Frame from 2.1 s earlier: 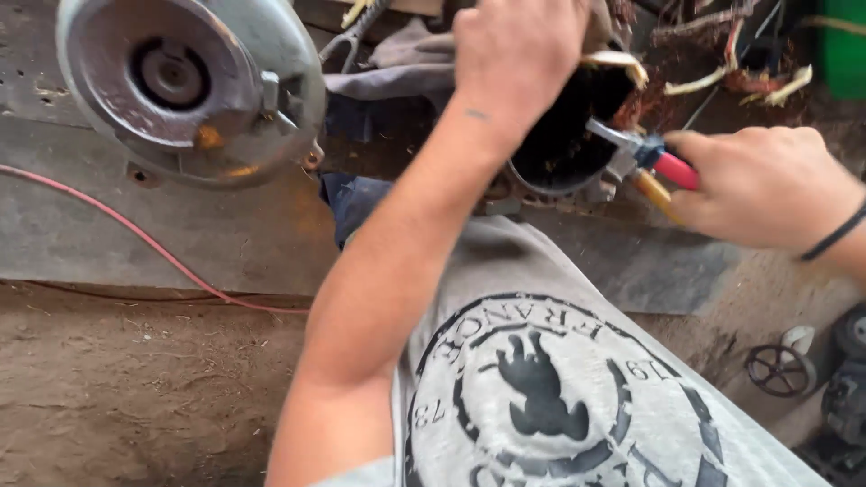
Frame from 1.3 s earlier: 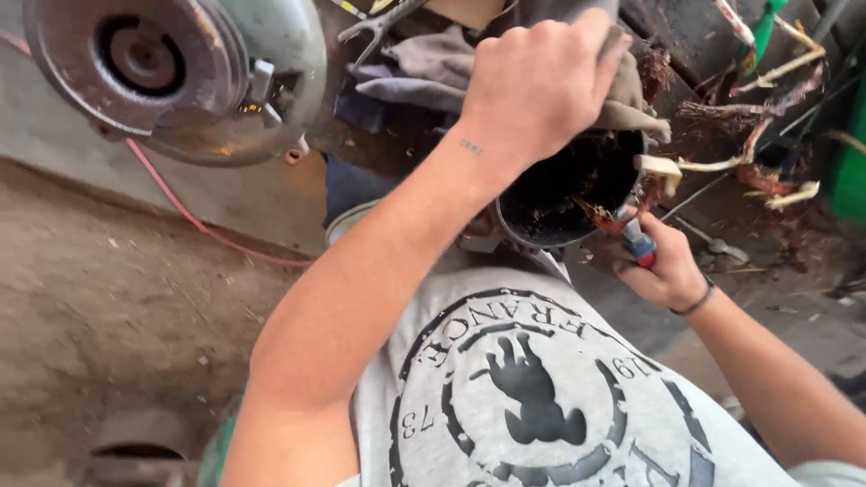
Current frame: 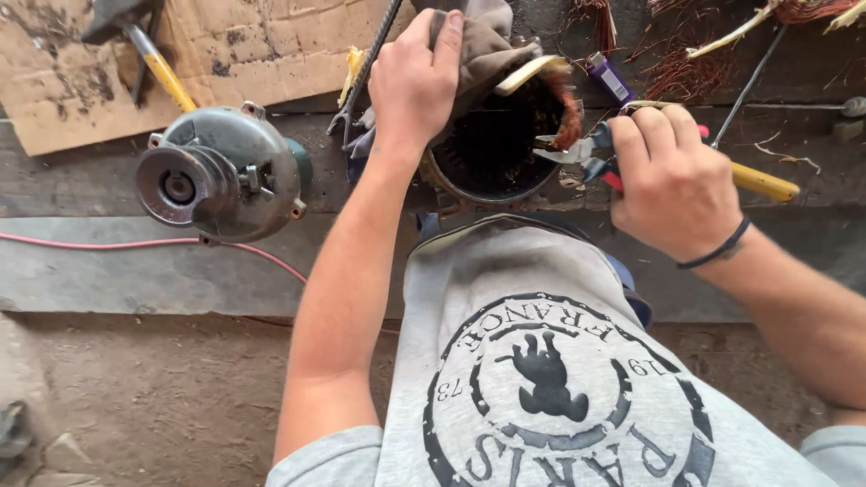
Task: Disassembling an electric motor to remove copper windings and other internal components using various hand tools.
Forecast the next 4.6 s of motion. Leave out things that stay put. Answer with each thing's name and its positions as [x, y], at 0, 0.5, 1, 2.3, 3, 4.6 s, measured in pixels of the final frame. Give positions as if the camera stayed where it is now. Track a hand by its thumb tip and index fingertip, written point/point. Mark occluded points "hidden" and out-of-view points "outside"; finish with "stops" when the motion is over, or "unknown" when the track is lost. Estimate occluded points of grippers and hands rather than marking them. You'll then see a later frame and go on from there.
red and blue handled pliers: [593, 154] [588, 131] [564, 130] [599, 83] [657, 59] [606, 49]
finned cylindrical motor housing: [495, 135] [496, 134] [491, 132] [507, 150] [502, 142] [502, 142]
gray-brown rag: [480, 51] [468, 29] [449, 16] [453, 50] [253, 49] [366, 64]
copper winding bundle with pale insulation: [558, 89] [517, 98] [512, 105] [567, 69] hidden hidden
left hand: [452, 17]/[441, 51] [455, 18]/[438, 65] [457, 20]/[450, 59] [439, 55]/[441, 87] [277, 85]/[245, 44] [359, 149]/[383, 140]
right hand: [634, 161]/[616, 117] [640, 173]/[601, 150] [638, 145]/[604, 109] [617, 134]/[610, 118] [644, 97]/[655, 76] unknown

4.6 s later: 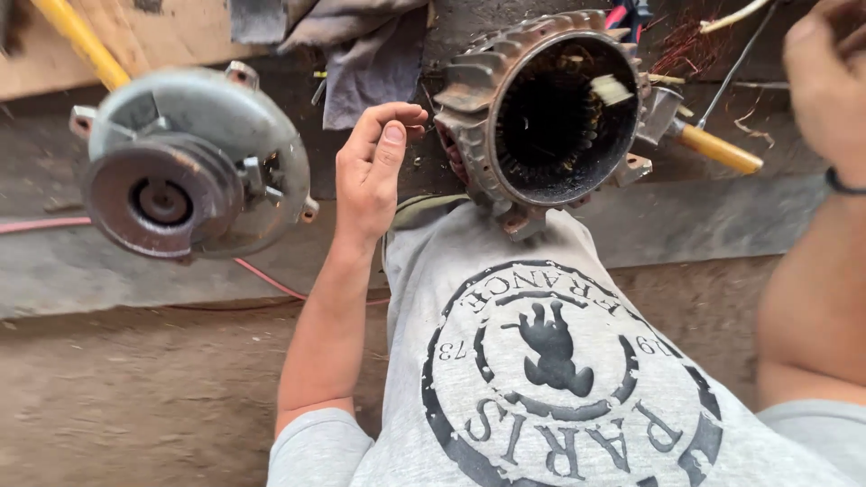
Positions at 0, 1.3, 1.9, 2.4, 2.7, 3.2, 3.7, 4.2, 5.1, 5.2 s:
finned cylindrical motor housing: [552, 119] [570, 118] [559, 117] [571, 116] [581, 114] [577, 109] [562, 102] [563, 110] [588, 134] [572, 117]
left hand: [397, 127]/[417, 114] [554, 97]/[541, 120] [516, 109]/[514, 128] [528, 93]/[523, 115] [535, 87]/[534, 109] [462, 145]/[458, 143] [453, 82]/[457, 69] [507, 99]/[500, 34] [550, 148]/[516, 68] [529, 115]/[499, 45]

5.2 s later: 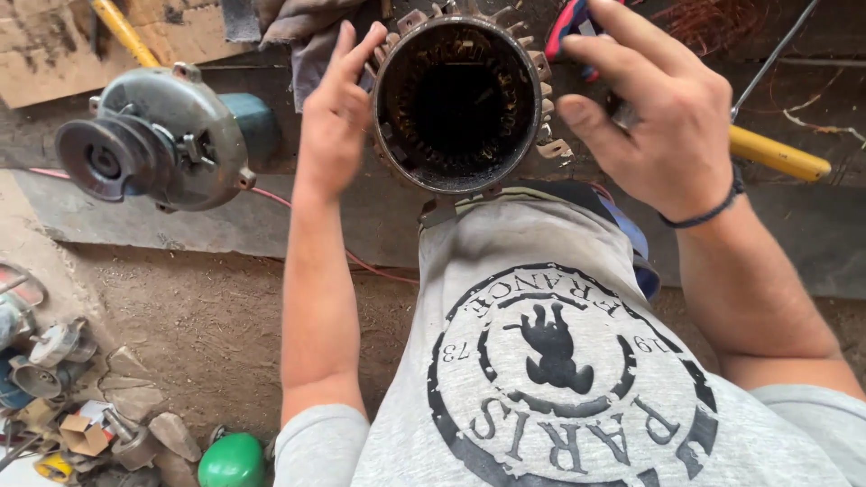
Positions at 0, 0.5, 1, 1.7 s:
finned cylindrical motor housing: [457, 106] [460, 104] [453, 98] [493, 173]
left hand: [361, 105]/[380, 38] [279, 84]/[332, 40] outside [449, 194]/[451, 123]
right hand: [561, 96]/[569, 43] [652, 141]/[656, 122] [514, 176]/[574, 94] [569, 184]/[561, 95]

